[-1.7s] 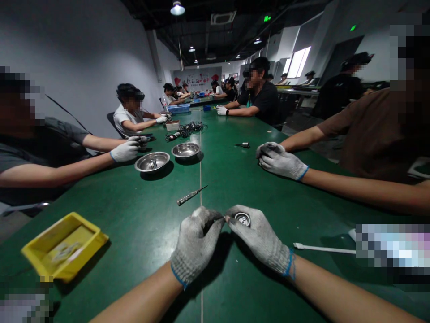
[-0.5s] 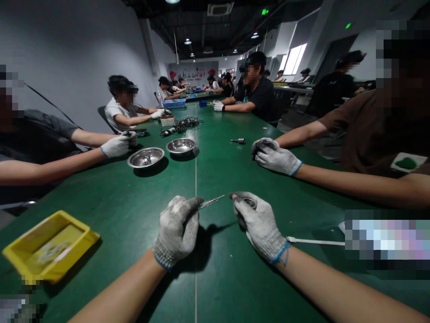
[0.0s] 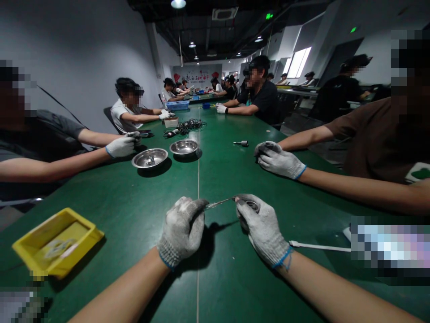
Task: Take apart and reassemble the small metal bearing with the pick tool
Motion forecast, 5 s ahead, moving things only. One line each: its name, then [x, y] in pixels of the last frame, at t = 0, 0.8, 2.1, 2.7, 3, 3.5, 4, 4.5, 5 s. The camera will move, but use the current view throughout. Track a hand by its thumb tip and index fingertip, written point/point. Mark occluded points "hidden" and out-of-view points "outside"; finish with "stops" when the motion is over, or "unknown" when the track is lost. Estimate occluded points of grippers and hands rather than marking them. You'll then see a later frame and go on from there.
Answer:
slim silver pick tool: [210, 206] [208, 203] [210, 212] [212, 212] [213, 213] [219, 215] [217, 213] stops
small round metal bearing: [251, 206] [249, 207] [249, 207] [247, 210] [246, 209] stops
left hand: [200, 212]/[208, 206] [201, 210]/[207, 204] [203, 215]/[210, 211] [205, 214]/[213, 211] [209, 216]/[215, 211] [212, 219]/[217, 215] [211, 217]/[216, 212] [212, 218]/[216, 213] [210, 215]/[214, 213]
right hand: [233, 198]/[233, 199] [231, 200]/[229, 195] [230, 199]/[231, 206] [227, 205]/[229, 206] [227, 206]/[229, 206] [226, 211]/[227, 211] [226, 204]/[228, 207] [224, 207]/[227, 212] [226, 208]/[225, 208]

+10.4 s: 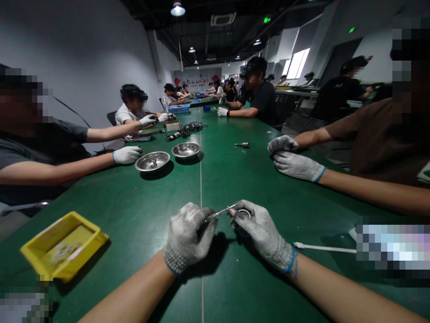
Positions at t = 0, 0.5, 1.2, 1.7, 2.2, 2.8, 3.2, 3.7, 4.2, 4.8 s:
small round metal bearing: [243, 214] [243, 215] [245, 213] [247, 213] [250, 211] [252, 212] [253, 213] [254, 211] [252, 213] [247, 216]
left hand: [212, 219]/[214, 217] [212, 219]/[215, 217] [216, 222]/[218, 219] [215, 220]/[217, 219] [212, 217]/[214, 219] [211, 217]/[213, 218] [211, 216]/[213, 216] [211, 216]/[212, 217] [211, 216]/[213, 217] [217, 228]/[225, 213]
right hand: [227, 210]/[229, 218] [226, 210]/[230, 219] [224, 211]/[226, 215] [227, 210]/[229, 215] [231, 204]/[231, 208] [233, 205]/[229, 204] [233, 204]/[229, 203] [234, 201]/[234, 206] [232, 203]/[234, 209] [227, 210]/[229, 219]

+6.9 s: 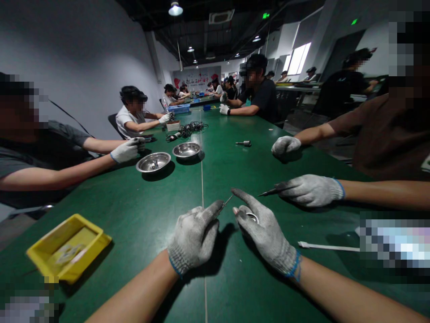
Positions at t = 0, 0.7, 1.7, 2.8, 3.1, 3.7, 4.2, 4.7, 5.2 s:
slim silver pick tool: [218, 211] [199, 204] [196, 210] stops
small round metal bearing: [251, 218] [258, 213] [243, 227] [243, 229] [246, 236] [248, 238] [247, 238] [246, 234] [244, 236]
left hand: [214, 223]/[223, 204] [199, 206]/[199, 208] [224, 223]/[224, 225] [233, 234]/[239, 232] [237, 235]/[242, 235] [240, 243]/[248, 239] [244, 239]/[245, 239] [243, 236]/[243, 238] [242, 235]/[246, 237]
right hand: [231, 210]/[227, 195] [242, 197]/[238, 206] [225, 218]/[235, 237] [247, 206]/[222, 226] [250, 208]/[223, 229] [257, 206]/[227, 230] [255, 209]/[224, 227] [254, 209]/[223, 223] [251, 215]/[218, 225]

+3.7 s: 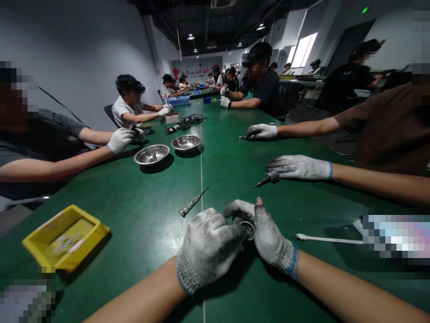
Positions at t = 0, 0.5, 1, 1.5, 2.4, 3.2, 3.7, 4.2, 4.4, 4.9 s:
small round metal bearing: [247, 230] [246, 230] [245, 226] [243, 228] [241, 225] [237, 218] [241, 219] [240, 223] [240, 224] [239, 232]
left hand: [238, 235]/[247, 231] [243, 231]/[244, 231] [242, 228]/[242, 230] [241, 227]/[244, 229] [235, 223]/[237, 230] [225, 227]/[233, 231] [232, 239]/[241, 217] [237, 237]/[243, 222] [233, 234]/[238, 221] [232, 241]/[244, 235]
right hand: [257, 199]/[225, 222] [255, 201]/[223, 219] [254, 201]/[222, 216] [250, 207]/[217, 217] [251, 215]/[218, 212] [243, 217]/[217, 210] [253, 209]/[224, 203] [251, 207]/[223, 213] [254, 206]/[224, 209] [254, 212]/[221, 213]

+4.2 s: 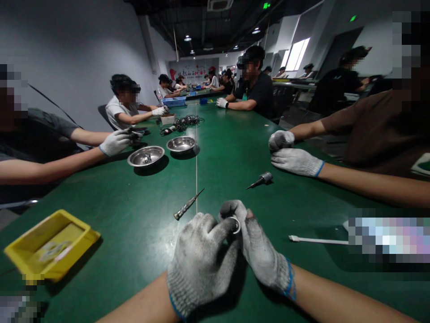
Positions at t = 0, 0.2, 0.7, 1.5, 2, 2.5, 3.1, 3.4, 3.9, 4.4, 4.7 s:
small round metal bearing: [234, 225] [234, 227] [233, 235] [235, 242] stops
left hand: [231, 240]/[237, 225] [227, 237]/[232, 223] [226, 244]/[237, 238] [236, 260]/[246, 253] [228, 253]/[236, 246] [235, 258]/[244, 251] [233, 254]/[240, 248] [237, 258]/[242, 253] [236, 257]/[240, 255] [235, 255]/[238, 257] [235, 255]/[239, 245]
right hand: [245, 209]/[218, 215] [248, 208]/[219, 211] [247, 215]/[215, 216] [240, 217]/[208, 218] [242, 212]/[210, 217] [243, 212]/[209, 217] [240, 210]/[210, 216] [240, 211]/[209, 218] stops

